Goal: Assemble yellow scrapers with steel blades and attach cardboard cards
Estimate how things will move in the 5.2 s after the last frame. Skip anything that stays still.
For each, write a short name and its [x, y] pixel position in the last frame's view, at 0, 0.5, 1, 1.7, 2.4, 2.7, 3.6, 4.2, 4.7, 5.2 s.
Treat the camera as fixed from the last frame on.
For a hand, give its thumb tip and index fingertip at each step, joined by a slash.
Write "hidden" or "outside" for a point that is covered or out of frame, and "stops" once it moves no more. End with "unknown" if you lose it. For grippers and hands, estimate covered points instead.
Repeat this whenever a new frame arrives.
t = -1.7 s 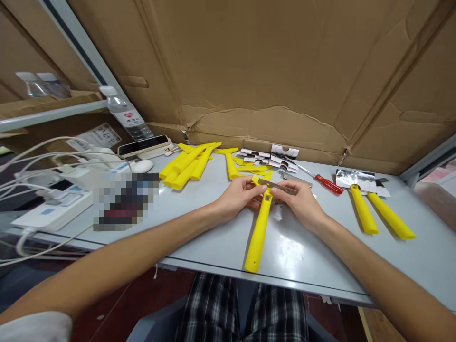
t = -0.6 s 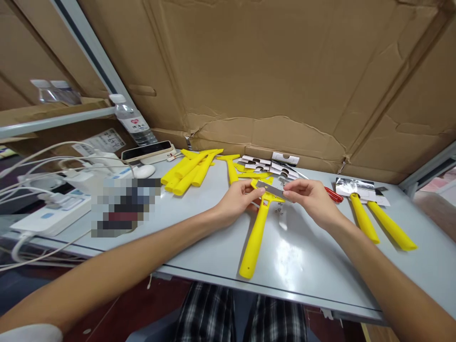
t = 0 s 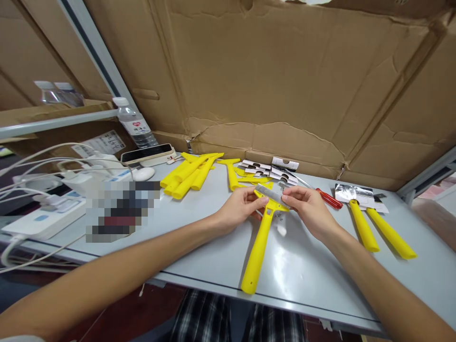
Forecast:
yellow scraper handle: [260, 247] [247, 245] [245, 239] [244, 244] [255, 246] [262, 245] [268, 238] stops
left hand: [274, 199]/[271, 202] [272, 198]/[265, 204] [266, 192]/[262, 195] [267, 192]/[262, 200] [267, 196]/[266, 199] [261, 192]/[266, 194] [259, 189]/[262, 190] stops
right hand: [280, 198]/[282, 195] [272, 203]/[279, 202] [278, 194]/[276, 200] [273, 202]/[274, 200] [276, 201]/[277, 197] [279, 198]/[280, 195] [282, 194]/[285, 193] stops

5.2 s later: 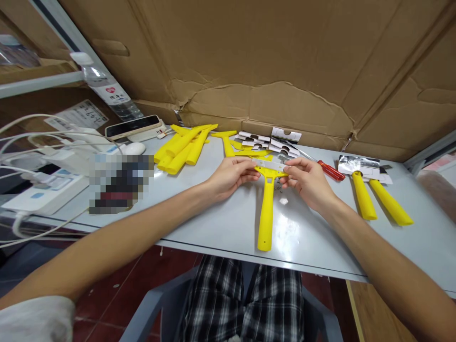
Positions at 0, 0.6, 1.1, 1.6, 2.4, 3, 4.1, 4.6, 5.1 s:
yellow plastic clamp plate: hidden [245, 165] [247, 164] hidden hidden [244, 147] [262, 155] [268, 170] [269, 165]
left hand: [258, 164]/[259, 166] [248, 150]/[247, 153] [240, 156]/[243, 156] unknown

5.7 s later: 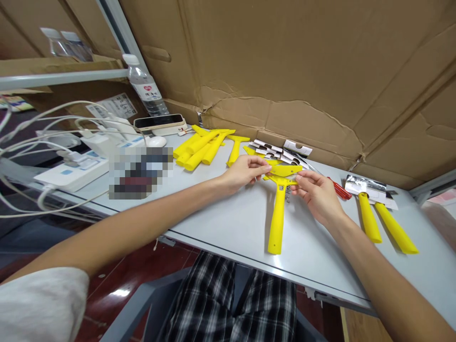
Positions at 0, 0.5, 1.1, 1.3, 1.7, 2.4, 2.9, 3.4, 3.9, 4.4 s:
yellow scraper handle: [277, 216] [279, 218] [280, 220] [281, 221] [284, 222] [282, 219] stops
yellow plastic clamp plate: [284, 171] [282, 179] [285, 183] [285, 183] [288, 184] [284, 180] stops

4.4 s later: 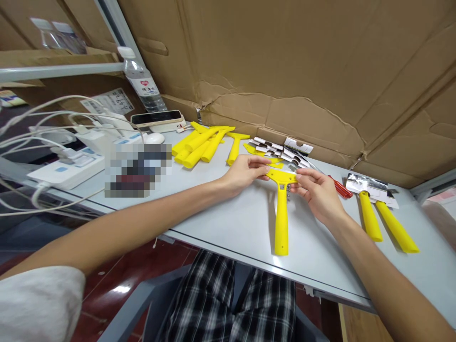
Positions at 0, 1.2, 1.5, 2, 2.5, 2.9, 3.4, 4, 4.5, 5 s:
yellow scraper handle: [281, 216] [282, 214] [281, 214] [280, 216] [279, 214] [279, 214] [279, 215] [271, 211] [282, 206] [294, 200]
steel scraper blade: [285, 169] [285, 168] [285, 168] [286, 170] [285, 169] [285, 169] [285, 170] [286, 169] [292, 163] [302, 159]
yellow plastic clamp plate: [282, 177] [284, 174] [283, 175] [283, 176] [283, 175] [284, 175] [283, 176] [283, 173] [290, 169] [300, 166]
left hand: [272, 169]/[274, 164] [272, 167]/[271, 173] [272, 168]/[271, 174] [270, 171]/[271, 176] [271, 169]/[275, 165] [271, 168]/[274, 168] [270, 169]/[271, 175] [282, 189]/[276, 162] [269, 171]/[271, 166] [283, 195]/[286, 195]
right hand: [296, 175]/[296, 172] [294, 174]/[294, 179] [293, 177]/[293, 179] [293, 179]/[293, 176] [294, 179]/[296, 173] [294, 179]/[295, 173] [294, 180]/[295, 173] [295, 180]/[297, 173] [303, 176]/[305, 168] [312, 171]/[315, 164]

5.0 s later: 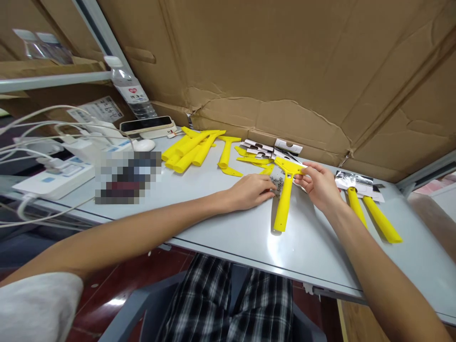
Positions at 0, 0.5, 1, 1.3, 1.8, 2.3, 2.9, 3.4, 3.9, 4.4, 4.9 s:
yellow scraper handle: [284, 199] [285, 201] [275, 211] [272, 215] [272, 216] [270, 218] [252, 208] [249, 195] [249, 193] [246, 189] [241, 192]
steel scraper blade: [291, 160] [290, 164] hidden hidden hidden hidden hidden hidden hidden hidden [276, 163]
yellow plastic clamp plate: [289, 166] [289, 169] [278, 176] [275, 179] [274, 180] [272, 181] [272, 174] [271, 176] [271, 177] [272, 170] [271, 165]
left hand: [274, 195]/[277, 195] [270, 194]/[270, 197] [265, 173]/[265, 174] [266, 175]/[266, 175] [265, 174]/[266, 171] [265, 175]/[265, 167] [270, 190]/[268, 163] [266, 190]/[270, 171] [262, 190]/[270, 171] [262, 187]/[271, 167] [263, 184]/[262, 179]
right hand: [300, 171]/[303, 164] [298, 172]/[303, 165] [285, 179]/[291, 172] [282, 180]/[288, 173] [282, 180]/[288, 173] [280, 181]/[285, 175] [280, 182]/[285, 173] [275, 184]/[279, 174] [274, 184]/[278, 175] [294, 165]/[286, 169] [287, 179]/[282, 172]

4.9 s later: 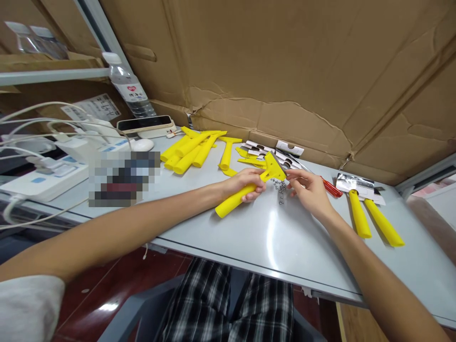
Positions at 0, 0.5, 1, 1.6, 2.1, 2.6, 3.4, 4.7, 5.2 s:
yellow scraper handle: [244, 194] [243, 194] [242, 196] [242, 196] [242, 195] [243, 201] [244, 206] stops
left hand: [267, 187]/[265, 181] [265, 184]/[259, 182] [265, 184]/[259, 185] [266, 184]/[260, 184] [264, 184]/[260, 182] [265, 190]/[260, 191] [274, 193]/[265, 191] stops
right hand: [290, 181]/[284, 174] [288, 194]/[284, 189] [287, 204]/[281, 204] [282, 193]/[276, 193] [285, 190]/[279, 192] [285, 181]/[282, 180] [283, 181]/[281, 179] [283, 183]/[285, 176] [306, 168]/[305, 169]

